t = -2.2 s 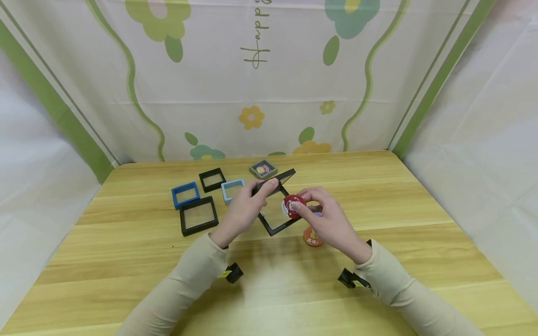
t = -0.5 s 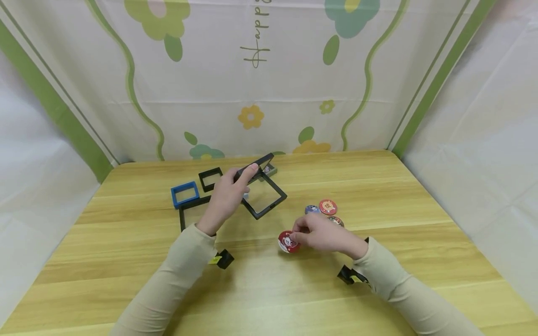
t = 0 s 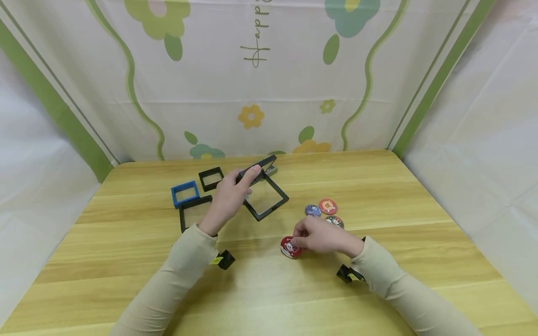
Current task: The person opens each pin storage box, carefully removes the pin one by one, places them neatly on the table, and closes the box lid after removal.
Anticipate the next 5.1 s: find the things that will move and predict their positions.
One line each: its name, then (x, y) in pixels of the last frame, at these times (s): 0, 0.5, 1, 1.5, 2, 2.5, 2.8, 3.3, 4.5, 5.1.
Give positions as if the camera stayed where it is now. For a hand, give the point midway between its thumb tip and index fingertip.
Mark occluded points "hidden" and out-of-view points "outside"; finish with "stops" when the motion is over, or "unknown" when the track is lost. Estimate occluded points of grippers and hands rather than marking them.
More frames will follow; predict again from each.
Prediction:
left hand: (255, 175) (257, 174) (258, 173) (264, 176) (269, 166) (263, 162) (265, 168) (270, 171) (266, 183) (268, 189)
right hand: (294, 247) (295, 243) (296, 236) stops

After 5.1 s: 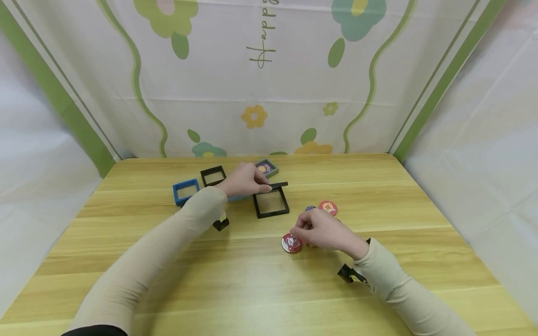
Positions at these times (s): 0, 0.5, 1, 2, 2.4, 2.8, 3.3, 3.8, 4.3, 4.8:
left hand: (271, 189) (271, 200) (269, 202) (267, 209) (267, 210) (268, 183) (261, 176) (259, 180) (258, 182) (254, 174)

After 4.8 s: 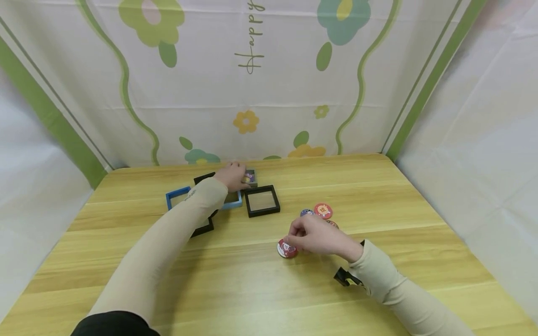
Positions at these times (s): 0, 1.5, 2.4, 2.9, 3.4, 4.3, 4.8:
gray-green hinged pin box: (248, 178) (247, 171) (267, 191) (275, 198) (282, 202) (283, 206) (283, 210)
round purple and yellow pin: (247, 178) (246, 171) (267, 192) (274, 198) (281, 201) (283, 204) (283, 210)
left hand: (247, 178) (249, 169) (272, 189) (281, 196) (287, 199) (285, 201) (289, 211)
right hand: (289, 246) (288, 246) (288, 246) (286, 244) (285, 224) (291, 216) (290, 220)

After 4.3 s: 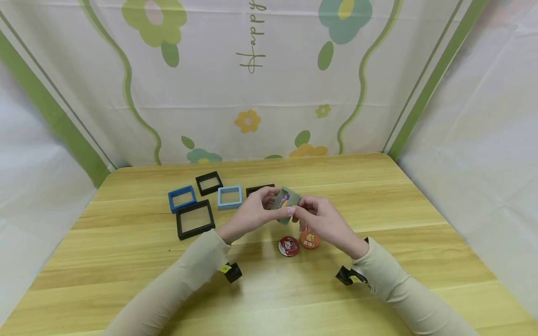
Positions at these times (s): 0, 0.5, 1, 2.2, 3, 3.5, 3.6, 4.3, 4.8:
round purple and yellow pin: (284, 203) (285, 209) (283, 210) (283, 213) (282, 213) (281, 213) (279, 212) (280, 204) (281, 208)
left hand: (287, 200) (290, 210) (289, 213) (286, 212) (286, 211) (284, 212) (285, 211) (282, 198) (279, 191)

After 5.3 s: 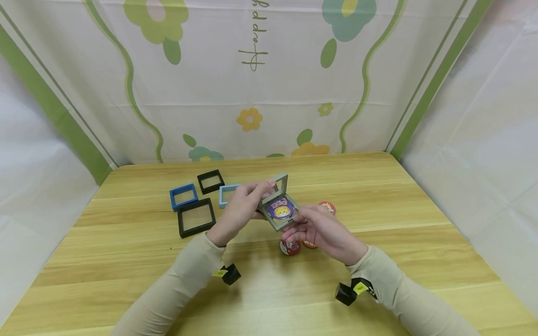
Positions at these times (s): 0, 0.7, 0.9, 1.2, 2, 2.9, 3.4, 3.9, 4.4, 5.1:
gray-green hinged pin box: (280, 208) (283, 210) (283, 212) (283, 214) (277, 213) (258, 192) (260, 194) (258, 194) (249, 191) (231, 210)
round purple and yellow pin: (282, 210) (283, 211) (282, 214) (283, 215) (285, 213) (297, 212) (296, 223) stops
left hand: (275, 187) (279, 191) (281, 193) (283, 195) (279, 193) (255, 173) (259, 175) (256, 174) (247, 172) (230, 193)
right hand: (288, 221) (297, 204) (291, 212) (288, 216) (292, 214) (302, 212) (300, 222) stops

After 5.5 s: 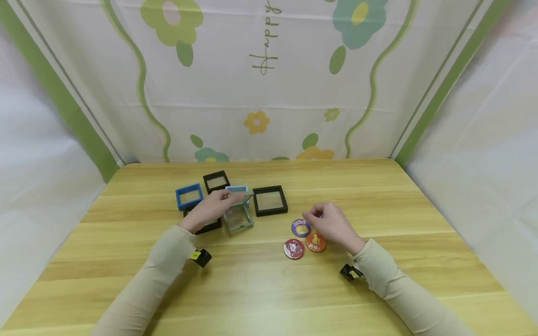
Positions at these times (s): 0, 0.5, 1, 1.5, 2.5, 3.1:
left hand: (240, 199) (241, 198) (239, 198) (239, 200) (244, 217) (245, 223)

